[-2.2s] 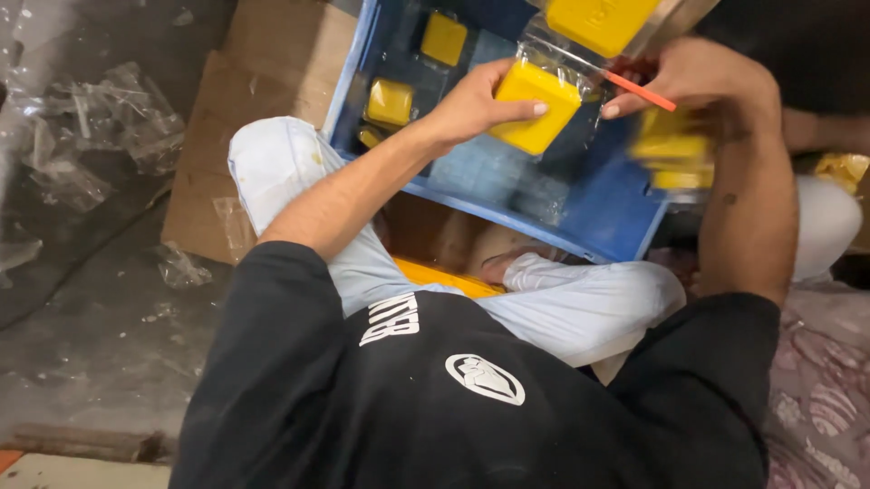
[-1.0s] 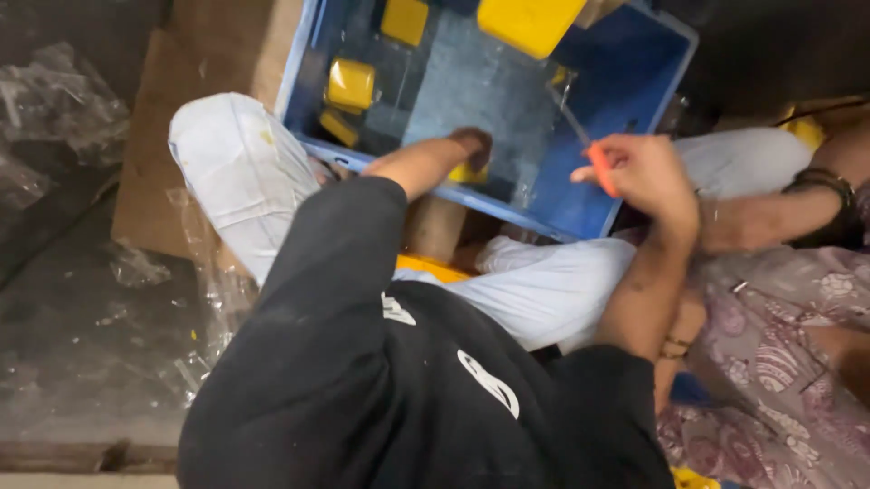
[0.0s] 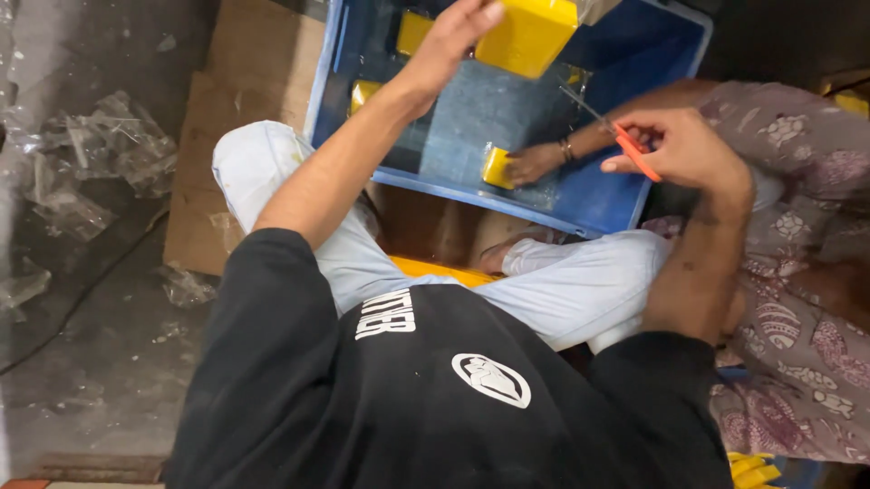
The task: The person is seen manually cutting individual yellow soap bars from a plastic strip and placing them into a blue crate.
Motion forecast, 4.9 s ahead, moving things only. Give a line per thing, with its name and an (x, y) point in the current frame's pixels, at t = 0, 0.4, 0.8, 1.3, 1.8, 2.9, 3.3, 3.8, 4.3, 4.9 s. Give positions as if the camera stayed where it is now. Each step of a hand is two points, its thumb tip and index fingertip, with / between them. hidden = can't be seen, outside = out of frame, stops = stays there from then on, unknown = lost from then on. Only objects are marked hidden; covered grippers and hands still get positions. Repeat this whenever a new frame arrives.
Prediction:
orange-handled scissors: (616, 132) (631, 132) (641, 93) (621, 71) (618, 78) (588, 108) (569, 105) (559, 120) (604, 142) (605, 149)
wrapped yellow soap bar: (526, 34) (544, 57) (552, 76) (543, 83) (523, 82) (460, 101) (464, 129) (443, 146) (505, 159) (483, 149)
left hand: (488, 13)/(509, 1) (535, 61)/(534, 26) (535, 71)/(534, 43) (529, 88)/(532, 53) (526, 92)/(530, 60) (509, 118)/(503, 89) (506, 138)/(504, 105) (479, 159)/(484, 124) (508, 160)/(504, 153) (480, 80)/(489, 72)
right hand: (607, 171)/(612, 131) (621, 171)/(628, 140) (642, 135)/(631, 103) (624, 114)/(613, 84) (618, 115)/(615, 96) (588, 144)/(592, 118) (568, 144)/(561, 109) (554, 145)/(558, 115) (595, 170)/(610, 141) (594, 177)/(610, 154)

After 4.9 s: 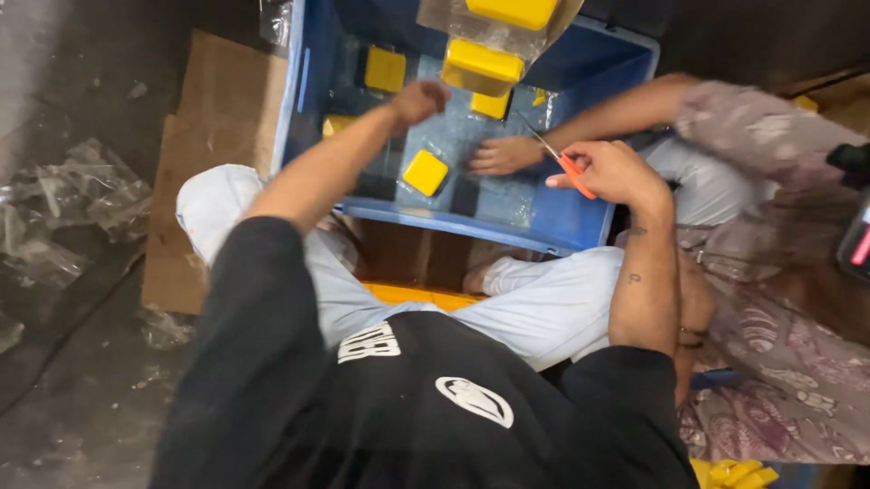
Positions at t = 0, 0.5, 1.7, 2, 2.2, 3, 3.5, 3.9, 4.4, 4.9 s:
orange-handled scissors: (560, 159) (552, 152) (539, 95) (532, 99) (524, 102) (505, 110) (501, 119) (508, 132) (492, 154) (483, 152)
wrapped yellow soap bar: (483, 65) (483, 65) (400, 121) (392, 124) (392, 123) (383, 139) (383, 157) (406, 156) (400, 162) (381, 149)
left hand: (444, 105)/(452, 97) (446, 99)/(438, 49) (458, 101)/(458, 90) (455, 110)/(454, 97) (456, 113)/(455, 105) (451, 133)/(452, 117) (460, 148)/(461, 131) (458, 169)/(453, 146) (429, 169)/(437, 146) (391, 61)/(365, 24)
right hand: (552, 187)/(567, 163) (540, 182)/(553, 151) (544, 132)/(534, 106) (532, 133)/(533, 106) (530, 141)/(521, 113) (508, 139)/(503, 115) (503, 146)/(498, 129) (509, 161)/(517, 135) (487, 184)/(501, 151) (476, 182)/(492, 150)

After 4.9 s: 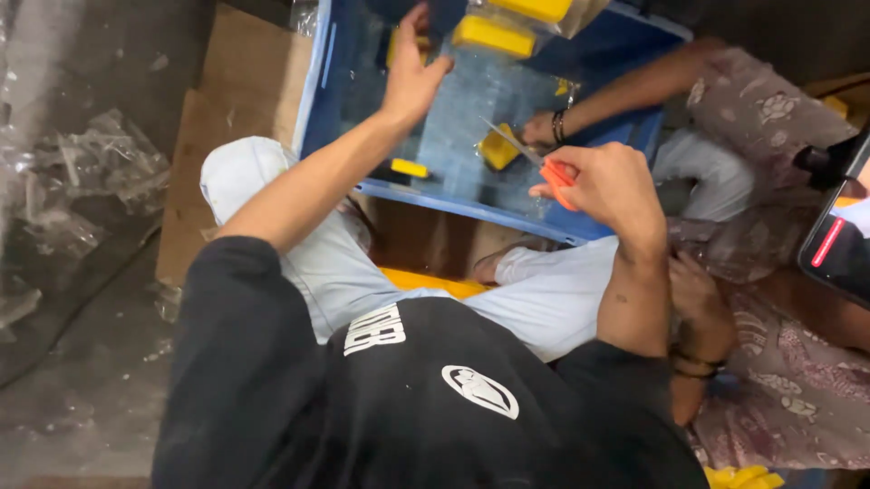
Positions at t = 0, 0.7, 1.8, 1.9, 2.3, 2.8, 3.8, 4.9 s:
orange-handled scissors: (542, 163) (593, 128) (581, 132) (572, 130) (548, 126) (533, 132) (557, 134) (598, 115)
wrapped yellow soap bar: (493, 37) (469, 105) (464, 121) (464, 123) (460, 134) (456, 145) (457, 165) (456, 158)
wrapped yellow soap bar: (533, 7) (533, 7) (533, 7) (533, 7) (533, 7) (533, 7) (533, 7) (472, 69)
left hand: (447, 57)/(426, 16) (490, 79)/(496, 75) (484, 97)/(490, 96) (485, 98)/(491, 95) (479, 107)/(484, 109) (474, 121)/(476, 122) (474, 156)/(476, 157) (488, 77)/(490, 60)
right hand: (532, 192)/(551, 162) (582, 168)/(607, 125) (577, 168)/(586, 139) (567, 163)/(571, 134) (546, 161)/(541, 137) (532, 163)/(528, 151) (550, 170)/(567, 138) (591, 158)/(596, 114)

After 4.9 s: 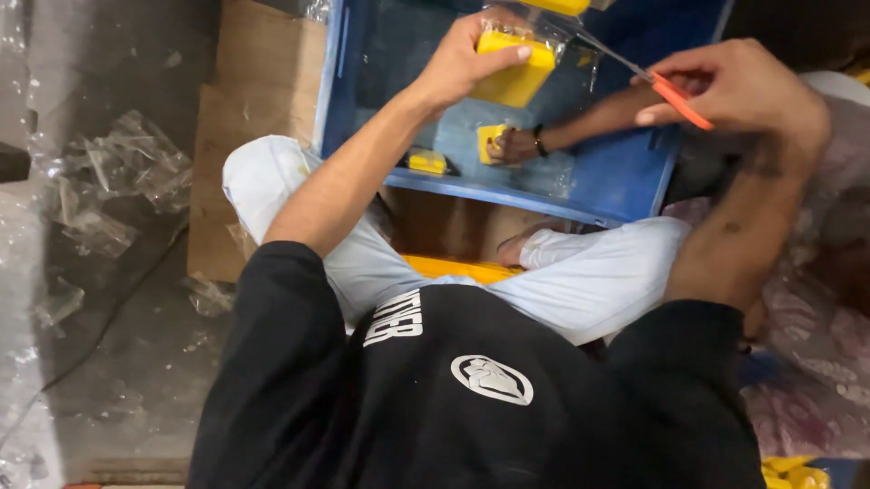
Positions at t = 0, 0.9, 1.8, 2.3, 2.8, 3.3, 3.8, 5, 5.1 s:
orange-handled scissors: (652, 80) (606, 62) (572, 79) (576, 92) (618, 126) (640, 95) (654, 71) (622, 61) (620, 60)
wrapped yellow soap bar: (511, 69) (488, 86) (495, 111) (488, 125) (495, 137) (472, 140) stops
wrapped yellow soap bar: (555, 4) (555, 4) (555, 4) (555, 4) (555, 4) outside (526, 70) (504, 87) (504, 89)
left hand: (525, 54)/(526, 34) (528, 69)/(526, 57) (530, 94)/(531, 87) (523, 123)/(515, 106) (503, 137)/(506, 129) (535, 43)/outside (553, 29)/(555, 22) (549, 60)/(552, 59) (548, 62)/(551, 61)
right hand: (644, 130)/(649, 79) (608, 107)/(600, 73) (573, 116)/(566, 83) (571, 116)/(578, 93) (606, 156)/(626, 129) (615, 132)/(645, 94) (644, 116)/(647, 72) (623, 104)/(611, 85) (624, 101)/(616, 81)

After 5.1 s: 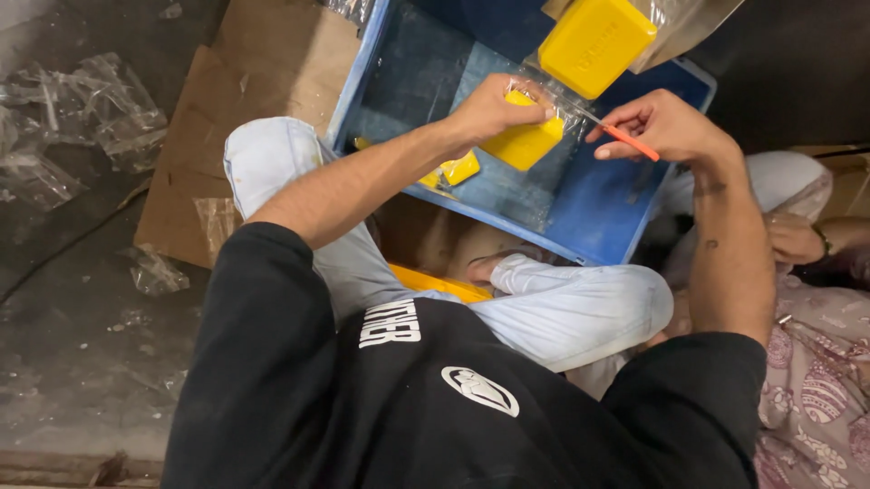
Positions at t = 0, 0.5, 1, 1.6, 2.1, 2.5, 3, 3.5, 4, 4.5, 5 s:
orange-handled scissors: (602, 125) (584, 120) (573, 130) (586, 150) (599, 152) (624, 145) (644, 136) (611, 107) (589, 110) (572, 120) (567, 129)
wrapped yellow soap bar: (522, 132) (516, 139) (513, 150) (451, 164) (486, 178) hidden hidden hidden hidden hidden hidden
wrapped yellow soap bar: (597, 42) (597, 42) (597, 42) (597, 42) (597, 42) (526, 80) (522, 99) (515, 112) (515, 121) (510, 132) (505, 148)
left hand: (549, 114)/(549, 113) (547, 124)/(546, 123) (541, 137)/(545, 132) (475, 156)/(473, 149) (480, 53)/(485, 11) (531, 94)/(539, 51) (537, 91)/(542, 77) (534, 99)/(539, 87) (531, 110)/(533, 104) (530, 122)/(535, 110) (523, 143)/(529, 130)
right hand: (601, 160)/(595, 141) (585, 154)/(574, 128) (572, 160)/(558, 133) (578, 182)/(597, 155) (583, 188)/(608, 151) (600, 176)/(632, 140) (630, 175)/(627, 143) (608, 148)/(601, 114) (591, 151)/(580, 119) (570, 150)/(571, 128) (563, 160)/(565, 147)

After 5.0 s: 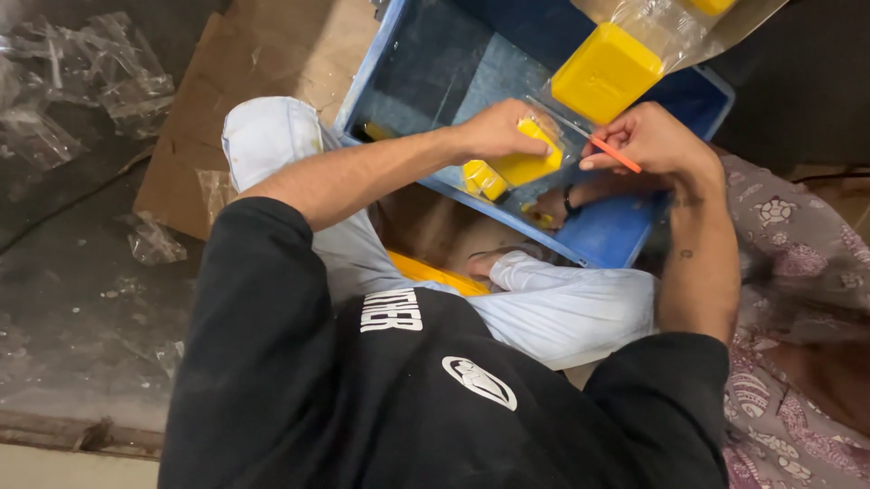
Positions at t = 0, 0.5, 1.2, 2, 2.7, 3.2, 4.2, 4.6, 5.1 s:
orange-handled scissors: (593, 140) (597, 170) (660, 150) (651, 115) (620, 100) (613, 106) (587, 152) (603, 155) (674, 163)
wrapped yellow soap bar: (526, 152) (493, 178) (510, 185) hidden hidden hidden hidden hidden hidden
wrapped yellow soap bar: (606, 73) (606, 73) (581, 49) (552, 108) (549, 114) (541, 123) (475, 177) (456, 175) (456, 175)
wrapped yellow soap bar: (712, 5) (712, 5) (712, 5) (712, 5) (712, 5) (712, 5) (712, 5) (712, 5) (613, 98)
left hand: (548, 149)/(553, 137) (499, 178)/(508, 167) (556, 36)/(565, 22) (574, 87)/(575, 79) (574, 97)/(575, 91) (568, 112)/(567, 107) (473, 173)/(476, 171) (521, 91)/(528, 78) (552, 111)/(588, 41)
right hand: (586, 171)/(588, 157) (591, 204)/(614, 175) (635, 180)/(651, 143) (642, 154)/(631, 119) (615, 135)/(613, 101) (613, 141)/(608, 117) (573, 185)/(590, 156) (590, 191)/(606, 161) (646, 195)/(652, 154)

